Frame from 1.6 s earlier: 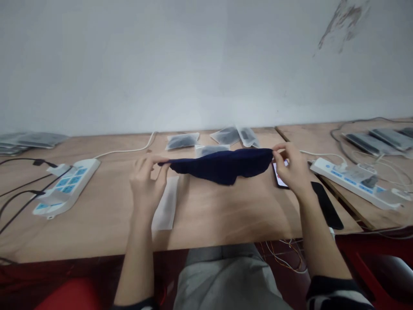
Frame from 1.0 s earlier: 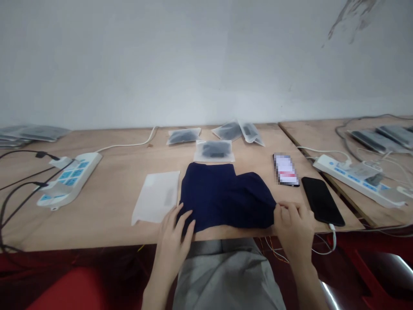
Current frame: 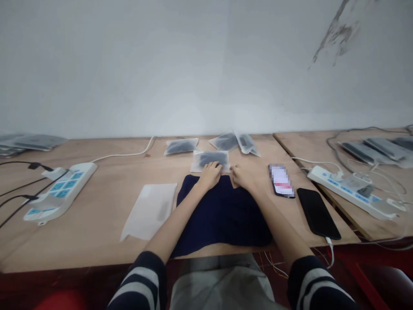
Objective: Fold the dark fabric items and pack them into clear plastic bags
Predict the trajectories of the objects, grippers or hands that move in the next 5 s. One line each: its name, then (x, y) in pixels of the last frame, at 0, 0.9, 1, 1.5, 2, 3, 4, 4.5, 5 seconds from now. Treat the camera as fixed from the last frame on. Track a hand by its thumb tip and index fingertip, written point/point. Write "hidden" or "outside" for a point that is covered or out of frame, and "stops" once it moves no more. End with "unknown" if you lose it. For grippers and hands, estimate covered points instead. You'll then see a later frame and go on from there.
navy fabric balaclava: (213, 159) (211, 159) (212, 158) (222, 160) (216, 162) (210, 163) (223, 168) (215, 186) (214, 198)
frosted plastic bag: (210, 161) (210, 160) (211, 158) (223, 160) (215, 161) (203, 161) (147, 206) (139, 210) (139, 210)
left hand: (220, 173)/(223, 169) (228, 167)/(228, 168) (224, 164)/(224, 166) (207, 163)/(207, 163) (207, 166)/(208, 165) (196, 158)/(200, 162) (148, 190)/(143, 185) (214, 179)/(221, 180) (210, 187)/(216, 189)
right hand: (235, 174)/(229, 171) (232, 166)/(229, 167) (235, 165)/(232, 165) (244, 159)/(242, 159) (225, 163)/(221, 163) (218, 160)/(218, 163) (228, 163)/(228, 165) (225, 190)/(226, 180) (223, 192)/(223, 189)

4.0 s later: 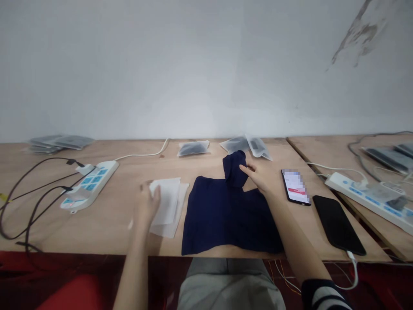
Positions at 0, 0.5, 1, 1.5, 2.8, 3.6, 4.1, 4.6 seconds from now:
navy fabric balaclava: (235, 169) (228, 185) (226, 197) (230, 200) (230, 196) (226, 199) (226, 198) (234, 199)
left hand: (163, 187)/(159, 182) (225, 180)/(232, 181) (221, 188)/(227, 190) (209, 190)/(203, 187) (203, 169)/(199, 170) (180, 191)/(181, 188) (223, 220)/(212, 206) (234, 212)/(228, 207)
right hand: (240, 165)/(239, 166) (237, 191)/(238, 181) (235, 193)/(233, 190) (259, 188)/(262, 190) (274, 179)/(276, 177) (265, 190)/(266, 195) (267, 188)/(262, 183) (269, 179)/(265, 174)

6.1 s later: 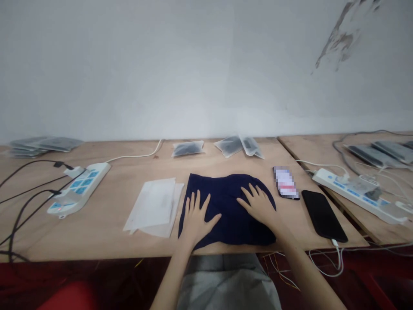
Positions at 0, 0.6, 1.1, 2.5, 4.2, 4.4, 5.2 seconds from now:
navy fabric balaclava: (227, 208) (208, 196) stops
black fabric balaclava: (249, 145) (248, 140) (230, 188) (222, 209) (237, 200) (235, 200) (240, 208)
frosted plastic bag: (250, 146) (248, 140) (228, 187) (223, 208) (158, 211) (155, 206) (155, 206)
left hand: (218, 215)/(210, 194) (216, 214)/(207, 195) (210, 201)/(207, 186) (205, 208)/(208, 207) (138, 201)/(138, 201) (136, 200)/(125, 195) (219, 215)/(217, 206)
right hand: (240, 198)/(242, 191) (253, 146)/(251, 147) (251, 179)/(249, 181) (232, 212)/(226, 202) (244, 194)/(247, 199) (245, 197)/(246, 191) (257, 202)/(257, 200)

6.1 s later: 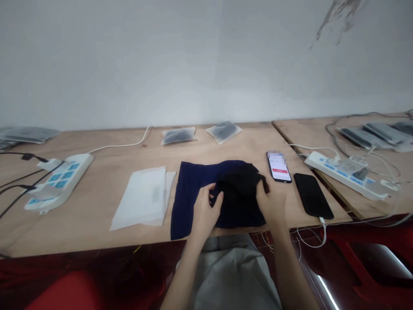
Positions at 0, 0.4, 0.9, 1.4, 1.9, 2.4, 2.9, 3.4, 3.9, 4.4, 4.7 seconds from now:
black fabric balaclava: (240, 188) (244, 190) (221, 170) (220, 204) (214, 198) (211, 193) (231, 183) (219, 199) stops
left hand: (221, 193)/(217, 184) (227, 185)/(226, 181) (185, 160)/(182, 165) (188, 141)/(181, 144) (177, 182)/(185, 176) (179, 168)/(184, 166) (143, 132)/(143, 132) (202, 190)/(198, 177) (208, 206)/(201, 185) stops
right hand: (260, 180)/(254, 174) (258, 165)/(250, 166) (270, 138)/(262, 149) (245, 142)/(241, 146) (222, 208)/(219, 202) (224, 229)/(214, 228) (314, 141)/(314, 134) (236, 179)/(235, 173) (217, 147)/(218, 142) (224, 143)/(220, 141) (224, 131)/(222, 133)

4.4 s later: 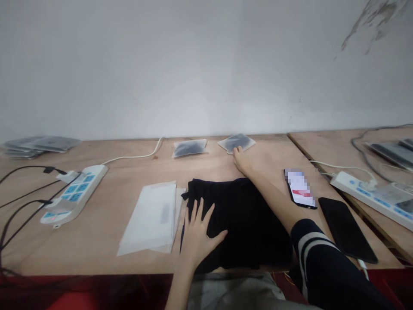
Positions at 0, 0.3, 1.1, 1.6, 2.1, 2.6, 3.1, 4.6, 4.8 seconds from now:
navy fabric balaclava: (237, 142) (238, 140) (293, 218) (243, 293) (221, 251) (244, 251) (238, 244) (236, 238) (235, 226)
frosted plastic bag: (236, 143) (238, 141) (296, 213) (240, 266) (220, 232) (242, 238) (235, 231) (158, 216) (154, 217)
left hand: (223, 229)/(214, 205) (222, 228)/(214, 205) (203, 231)/(204, 216) (214, 222)/(214, 216) (178, 207)/(179, 208) (209, 222)/(211, 223) (210, 221)/(211, 220) (157, 216)/(152, 204) (164, 225)/(168, 209)
right hand: (238, 156)/(233, 154) (239, 144)/(237, 146) (281, 147)/(263, 138) (219, 214)/(216, 215) (260, 195)/(257, 198) (265, 218)/(258, 207) (241, 224)/(240, 221) (238, 227)/(230, 215) (230, 233)/(219, 223)

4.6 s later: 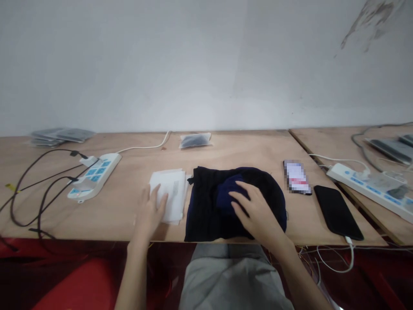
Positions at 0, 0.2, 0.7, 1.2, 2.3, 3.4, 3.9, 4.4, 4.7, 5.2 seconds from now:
navy fabric balaclava: (232, 195) (232, 193) (249, 196) (235, 193) (239, 203) (230, 198) (231, 191) (229, 189) (227, 172) (241, 163)
left hand: (165, 195)/(160, 186) (171, 204)/(174, 192) (239, 212)/(223, 190) (204, 194)/(203, 190) (190, 191)/(184, 193) (190, 183)/(193, 182) (191, 200)/(194, 194) (187, 202)/(191, 201) (186, 165)/(189, 163) (161, 122)/(156, 116)
right hand: (236, 202)/(229, 194) (230, 210)/(219, 202) (279, 197)/(288, 190) (265, 203)/(262, 195) (290, 164)/(284, 168) (243, 178)/(243, 180) (262, 201)/(251, 195) (267, 204)/(261, 201) (267, 159)/(265, 160) (330, 119)/(323, 123)

